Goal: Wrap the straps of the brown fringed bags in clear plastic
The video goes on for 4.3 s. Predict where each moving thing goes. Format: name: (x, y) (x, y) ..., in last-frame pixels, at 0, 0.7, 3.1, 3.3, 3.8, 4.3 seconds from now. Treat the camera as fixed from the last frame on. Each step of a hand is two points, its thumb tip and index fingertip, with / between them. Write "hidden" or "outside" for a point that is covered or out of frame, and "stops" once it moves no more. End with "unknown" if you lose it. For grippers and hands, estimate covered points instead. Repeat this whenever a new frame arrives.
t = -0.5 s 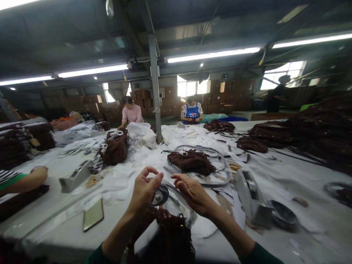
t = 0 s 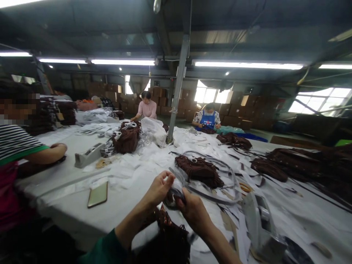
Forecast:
brown fringed bag with plastic-wrapped straps: (165, 236) (167, 231) (151, 226) (150, 225) (149, 232) (149, 232)
small cardboard strip: hidden hidden (244, 242) (240, 240) (224, 239) (226, 238)
left hand: (175, 177)/(173, 179) (177, 177)/(176, 186) (169, 208)/(165, 219) stops
right hand: (174, 196)/(176, 200) (179, 195)/(182, 198) (251, 252)/(244, 251) (248, 250)/(244, 250) (229, 249)/(229, 246) (229, 246)/(230, 245)

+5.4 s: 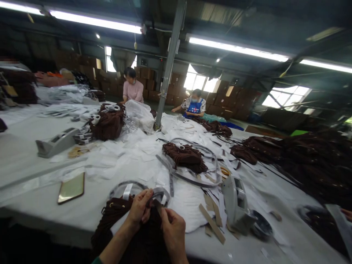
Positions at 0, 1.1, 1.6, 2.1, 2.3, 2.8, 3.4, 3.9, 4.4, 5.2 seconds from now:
brown fringed bag with plastic-wrapped straps: (128, 227) (125, 223) (124, 220) (124, 217) (126, 228) stops
small cardboard strip: (156, 203) (151, 190) (151, 190) (151, 190) (150, 190) (154, 196) (154, 192) (155, 192) (157, 191) (157, 198)
left hand: (152, 189)/(151, 199) (152, 193)/(150, 185) unknown
right hand: (161, 207)/(158, 212) (159, 202)/(157, 201) unknown

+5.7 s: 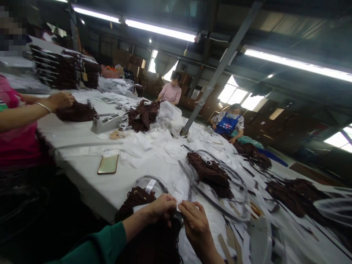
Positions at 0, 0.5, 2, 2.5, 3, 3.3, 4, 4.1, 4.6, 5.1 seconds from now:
piece of clear tape: hidden hidden outside outside (189, 220) (179, 212) hidden hidden hidden hidden
left hand: (177, 208)/(177, 209) (182, 209)/(181, 209) (176, 209)/(173, 210) (177, 209)/(175, 210) (181, 213)/(180, 211) (182, 212)/(180, 210) (178, 212)/(178, 208) (179, 211)/(178, 209) (180, 200)/(176, 206) (183, 199)/(182, 200)
right hand: (187, 211)/(176, 204) (183, 212)/(178, 203) outside outside (191, 222)/(186, 228) (181, 211)/(177, 217) (179, 213)/(175, 219) (178, 214)/(174, 218) (179, 211)/(179, 218) (183, 207)/(178, 196)

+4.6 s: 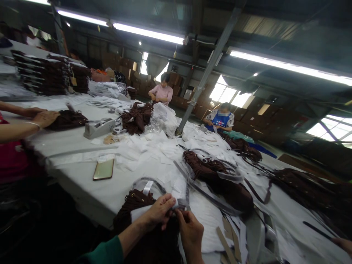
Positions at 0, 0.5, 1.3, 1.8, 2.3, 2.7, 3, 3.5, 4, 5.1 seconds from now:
brown fringed bag with plastic-wrapped straps: (146, 226) (147, 226) (149, 225) (150, 224) (154, 231) (169, 228) (181, 223) (177, 229) (183, 211) (186, 231)
small cardboard strip: (175, 203) (172, 200) (165, 201) (161, 201) (158, 208) (190, 206) (189, 196) (196, 193) (198, 185) hidden
left hand: (178, 198)/(174, 204) (181, 197)/(180, 198) unknown
right hand: (177, 209)/(177, 216) (180, 204)/(175, 194) (215, 238)/(216, 227) (217, 247)/(215, 236) (219, 246)/(217, 236) (199, 212)/(200, 203) (203, 199)/(201, 198) (206, 204)/(201, 204) (207, 198)/(203, 196) (192, 177)/(188, 174)

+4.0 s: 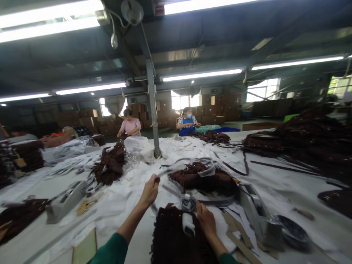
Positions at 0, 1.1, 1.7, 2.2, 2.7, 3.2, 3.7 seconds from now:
brown fringed bag with plastic-wrapped straps: (181, 237) (187, 258) (185, 259) (189, 261) (192, 261) (192, 259) outside
left hand: (158, 179)/(159, 181) (169, 207)/(167, 216) (163, 204)/(161, 217) (169, 206)/(167, 208) (173, 214)/(173, 212) (166, 206)/(167, 217) (166, 219)/(166, 224)
right hand: (198, 206)/(196, 205) (171, 195)/(168, 195) (173, 218)/(169, 221) (170, 208)/(171, 215) (174, 209)/(178, 212) (168, 211)/(167, 224) (167, 223)/(168, 213)

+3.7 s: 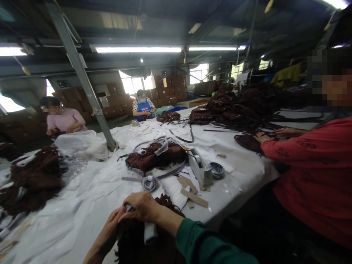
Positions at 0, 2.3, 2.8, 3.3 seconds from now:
brown fringed bag with plastic-wrapped straps: (150, 235) (139, 218) (141, 217) (142, 217)
left hand: (124, 207)/(127, 210) (108, 203)/(109, 208) unknown
right hand: (124, 210)/(125, 200) (152, 183)/(156, 181) (137, 176)/(139, 173) (156, 188)/(155, 183)

